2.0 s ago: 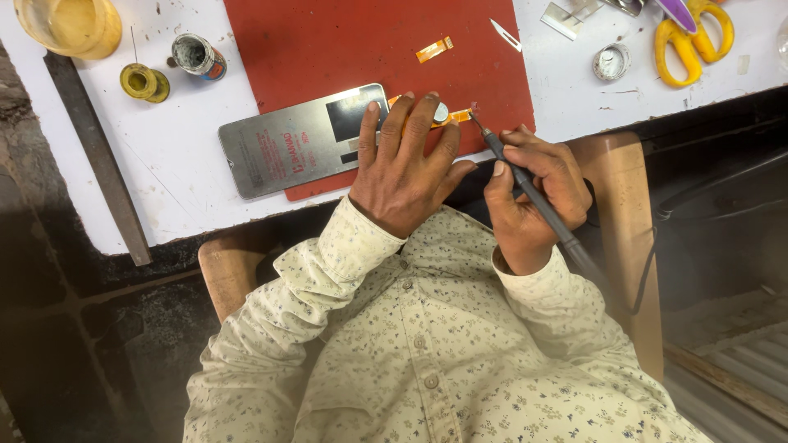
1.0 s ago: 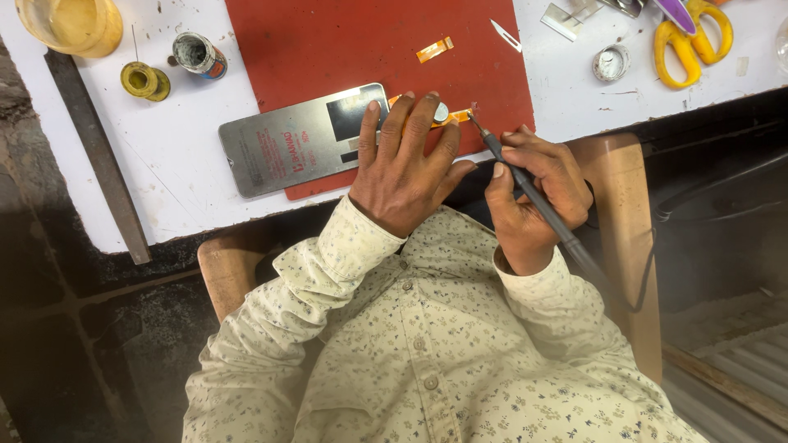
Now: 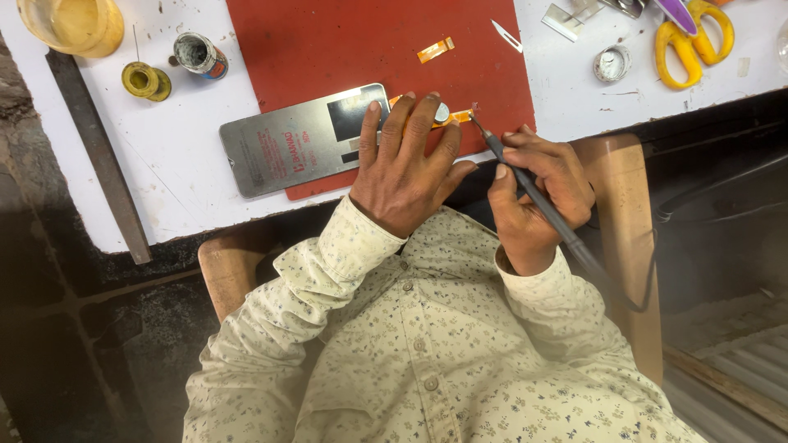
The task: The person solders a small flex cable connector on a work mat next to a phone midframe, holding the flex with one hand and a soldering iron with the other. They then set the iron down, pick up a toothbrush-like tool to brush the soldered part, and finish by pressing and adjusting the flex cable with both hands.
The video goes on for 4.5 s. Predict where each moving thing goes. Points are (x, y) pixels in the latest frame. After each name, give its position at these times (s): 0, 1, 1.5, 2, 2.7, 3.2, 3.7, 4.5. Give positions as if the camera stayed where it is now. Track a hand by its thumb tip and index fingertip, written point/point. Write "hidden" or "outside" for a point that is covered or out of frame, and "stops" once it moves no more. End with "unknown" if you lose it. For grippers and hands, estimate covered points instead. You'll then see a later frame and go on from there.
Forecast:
dark grey soldering iron: (543, 204) (546, 205) (545, 207) (547, 206) (543, 204) (542, 203) (541, 203) (603, 184)
left hand: (470, 168)/(450, 127) (470, 167)/(450, 126) (471, 168)/(451, 126) (470, 168)/(449, 123) (469, 167)/(443, 124) (471, 166)/(439, 125) (470, 167)/(440, 125) (459, 149)/(442, 114)
right hand: (505, 164)/(510, 152) (505, 163)/(512, 153) (505, 165)/(512, 158) (509, 167)/(515, 157) (504, 165)/(511, 155) (503, 162)/(510, 153) (501, 162)/(509, 151) (568, 144)/(579, 137)

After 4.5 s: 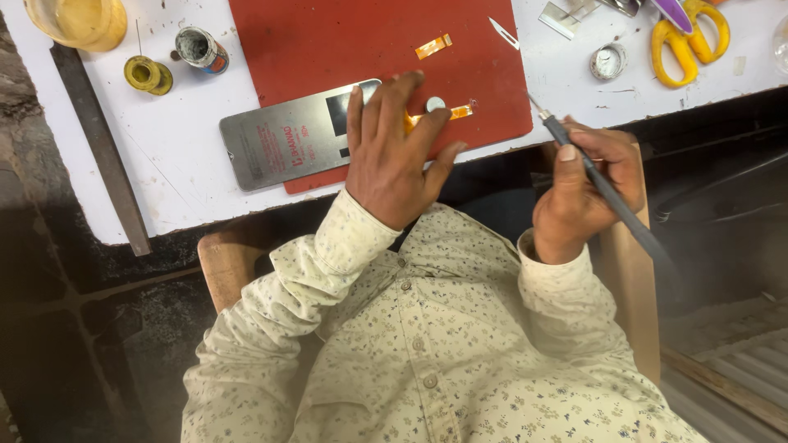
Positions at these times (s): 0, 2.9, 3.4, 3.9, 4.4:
dark grey soldering iron: (598, 182) (581, 51) stops
white and purple toothbrush: (672, 11) (778, 0) (488, 160) (507, 150) outside
left hand: (457, 148)/(440, 113) (443, 131)/(437, 110) (449, 138)/(439, 100) stops
right hand: (565, 142)/(576, 136) outside (504, 212)/(500, 165) (529, 197)/(523, 146) outside

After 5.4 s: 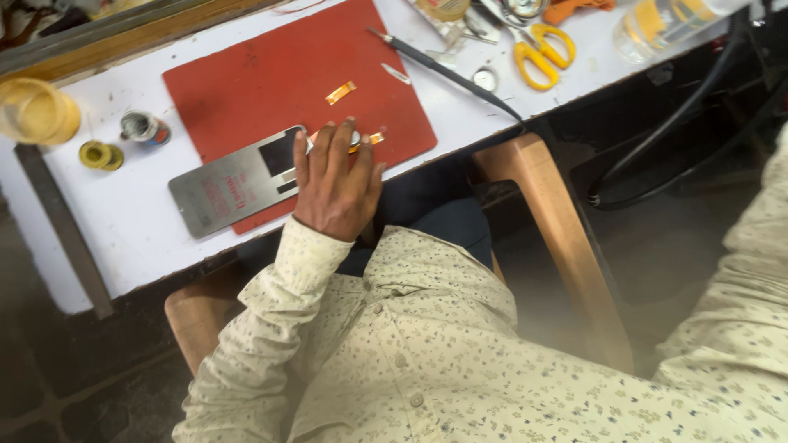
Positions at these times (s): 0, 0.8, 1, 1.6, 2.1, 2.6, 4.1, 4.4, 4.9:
white and purple toothbrush: hidden hidden hidden hidden hidden (443, 171) (431, 156) (487, 148) (484, 141)
orange flex cable: (373, 139) (384, 134) (385, 133) (391, 119) (391, 113) (397, 129) (397, 127) (394, 129) (384, 125)
left hand: (376, 166)/(363, 137) (389, 163)/(373, 135) (392, 160)/(374, 134) (400, 143)/(402, 112) (401, 132)/(393, 109) (408, 155)/(388, 130) (406, 152)/(386, 135) (399, 145)/(392, 127) (380, 127)/(376, 121)
right hand: (637, 66)/(636, 61) (478, 93)/(483, 74) (504, 138)/(510, 119) (432, 192)/(435, 170) (405, 147)/(402, 121) (466, 207)/(452, 174) (454, 201)/(437, 161) (499, 195)/(497, 167) (493, 190)/(492, 157)

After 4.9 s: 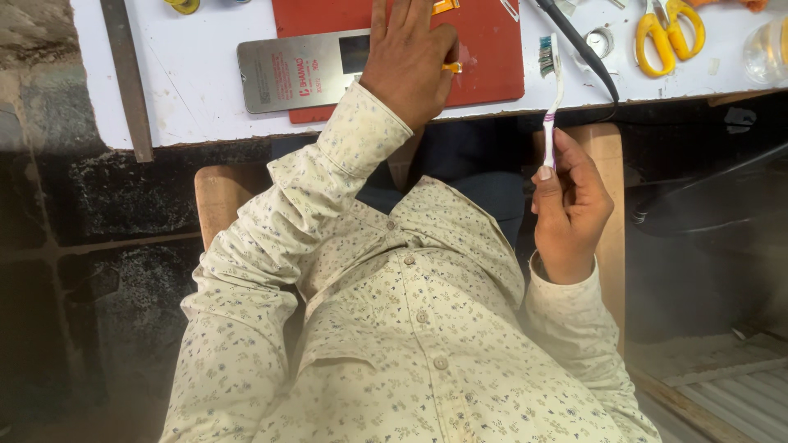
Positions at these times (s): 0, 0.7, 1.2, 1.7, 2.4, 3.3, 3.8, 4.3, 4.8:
white and purple toothbrush: (549, 113) (502, 37) (472, 29) (467, 29) (466, 25) (470, 24) (475, 24) stops
orange flex cable: (451, 68) (418, 44) (420, 49) (420, 51) (418, 51) (425, 51) stops
left hand: (446, 69)/(443, 61) (418, 47)/outside (416, 54)/outside (418, 53)/outside (415, 56)/(415, 1) (421, 54)/(419, 0) (423, 56)/(422, 0) (424, 57)/(425, 2) (419, 57)/(424, 8)
right hand: (540, 167)/(551, 134) (466, 53)/(470, 30) (436, 48)/(442, 24) (440, 52)/(446, 14) (440, 50)/(448, 9) (439, 48)/(454, 4) (442, 51)/(459, 4) (456, 57)/(466, 5) (454, 58)/(466, 10)

